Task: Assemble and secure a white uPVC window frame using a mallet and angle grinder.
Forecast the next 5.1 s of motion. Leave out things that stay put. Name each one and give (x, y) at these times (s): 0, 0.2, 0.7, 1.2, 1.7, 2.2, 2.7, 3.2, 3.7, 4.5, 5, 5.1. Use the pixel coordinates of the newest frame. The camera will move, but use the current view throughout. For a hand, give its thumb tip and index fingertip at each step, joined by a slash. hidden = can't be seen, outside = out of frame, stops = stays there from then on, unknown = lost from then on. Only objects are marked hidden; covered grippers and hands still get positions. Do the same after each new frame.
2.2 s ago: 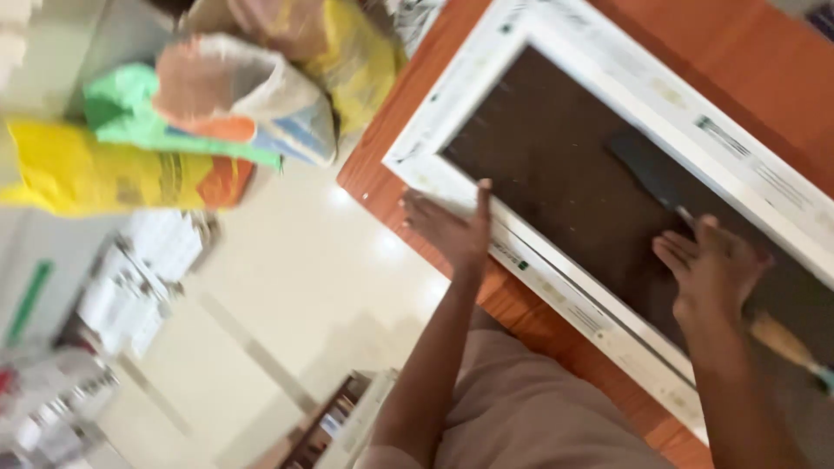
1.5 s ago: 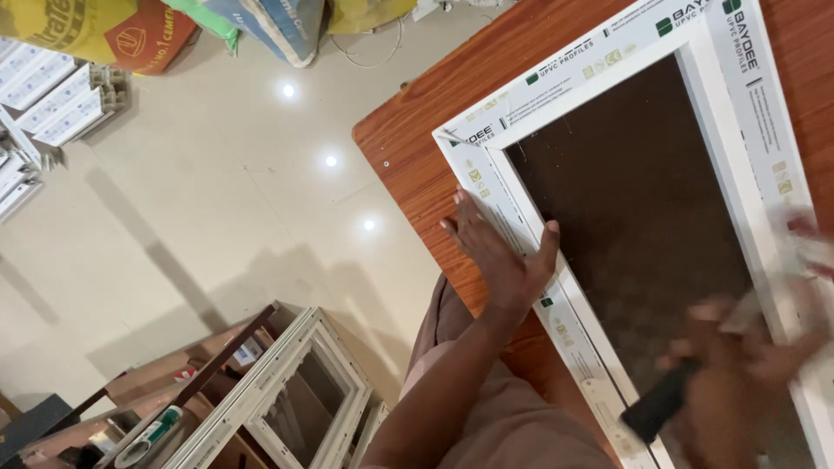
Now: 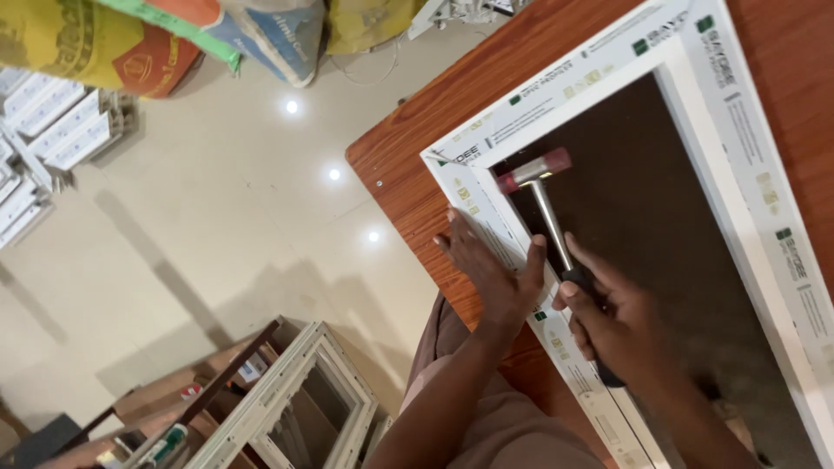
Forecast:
red-tipped mallet with black handle: (567, 261) (634, 248) (629, 342) (668, 406) outside outside outside outside outside outside outside outside
white uPVC window frame with dark glass: (665, 293) (670, 301) (675, 302) (704, 334) (699, 382) (699, 409) (689, 396) (678, 365) (684, 365) outside outside outside
left hand: (540, 241)/(465, 229) (540, 242)/(467, 234) (504, 243)/(455, 219) (511, 247)/(460, 219) (567, 380)/(525, 333) (605, 427)/(555, 391) (635, 406)/(559, 386) (625, 385)/(547, 364) (628, 391)/(561, 377) outside stops
right hand: (567, 294)/(573, 245) (609, 284)/(624, 233) (629, 367)/(636, 314) (664, 437)/(677, 380) outside outside outside outside outside outside outside outside

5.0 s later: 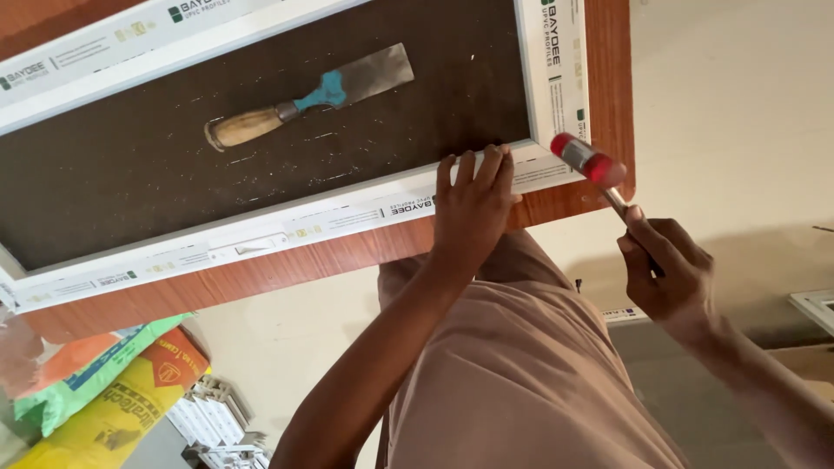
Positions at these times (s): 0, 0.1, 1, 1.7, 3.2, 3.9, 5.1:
red-tipped mallet with black handle: (627, 215) (606, 198) (640, 209) (635, 223) (641, 220) (632, 222) (555, 164)
white uPVC window frame with dark glass: (274, 130) (276, 130) (262, 143) (264, 137) (273, 131) (270, 137) (211, 163)
left hand: (516, 193)/(504, 145) (514, 195)/(505, 148) (525, 204)/(526, 153) (513, 187)/(547, 139) (525, 197)/(537, 158) (517, 195)/(542, 154) (330, 250)/(262, 230)
right hand: (624, 235)/(625, 207) (622, 229)/(617, 199) (642, 244)/(649, 208) (630, 259)/(647, 222) (627, 245)/(654, 209) (623, 248)/(648, 210) (564, 185)/(548, 140)

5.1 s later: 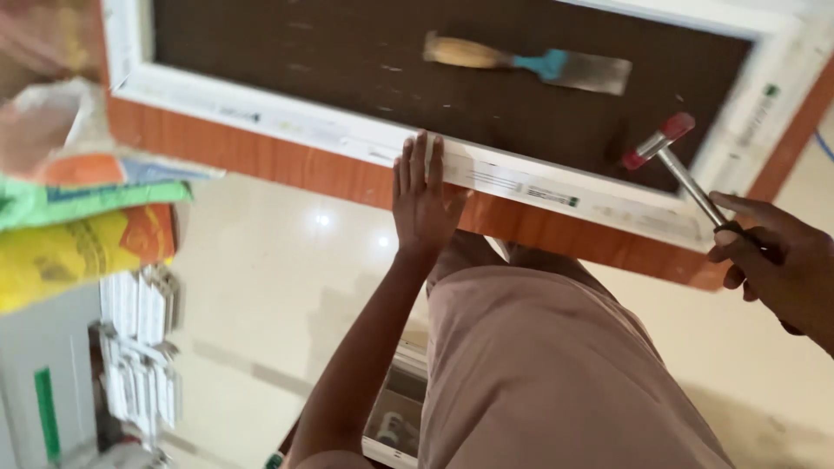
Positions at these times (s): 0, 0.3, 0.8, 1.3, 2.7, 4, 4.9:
red-tipped mallet with black handle: (717, 219) (644, 189) (563, 199) (453, 229) outside outside outside
wood-handled chisel with teal collar: (526, 63) (526, 63) (526, 63) (526, 63) (526, 63) outside outside
white uPVC window frame with dark glass: (437, 59) (422, 66) (408, 47) (387, 38) (387, 33) (491, 41) (501, 53)
left hand: (467, 191)/(438, 137) (441, 209)/(413, 165) (381, 170)/(355, 126) (336, 124)/(356, 90) (338, 120)/(346, 84) outside outside
right hand: (719, 238)/(718, 198) (641, 206)/(637, 164) (573, 228)/(585, 199) (475, 226)/(467, 213) outside outside (714, 240)/(713, 204)

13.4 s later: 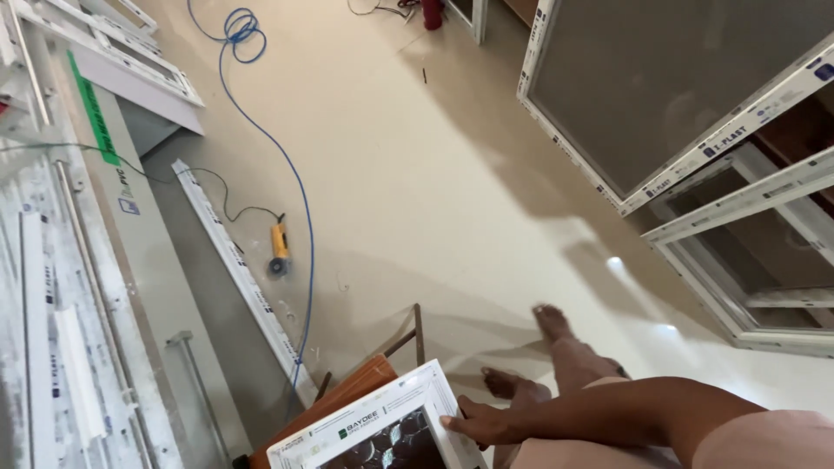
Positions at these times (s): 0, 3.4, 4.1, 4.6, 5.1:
right hand: (445, 419)/(456, 405) outside outside outside outside

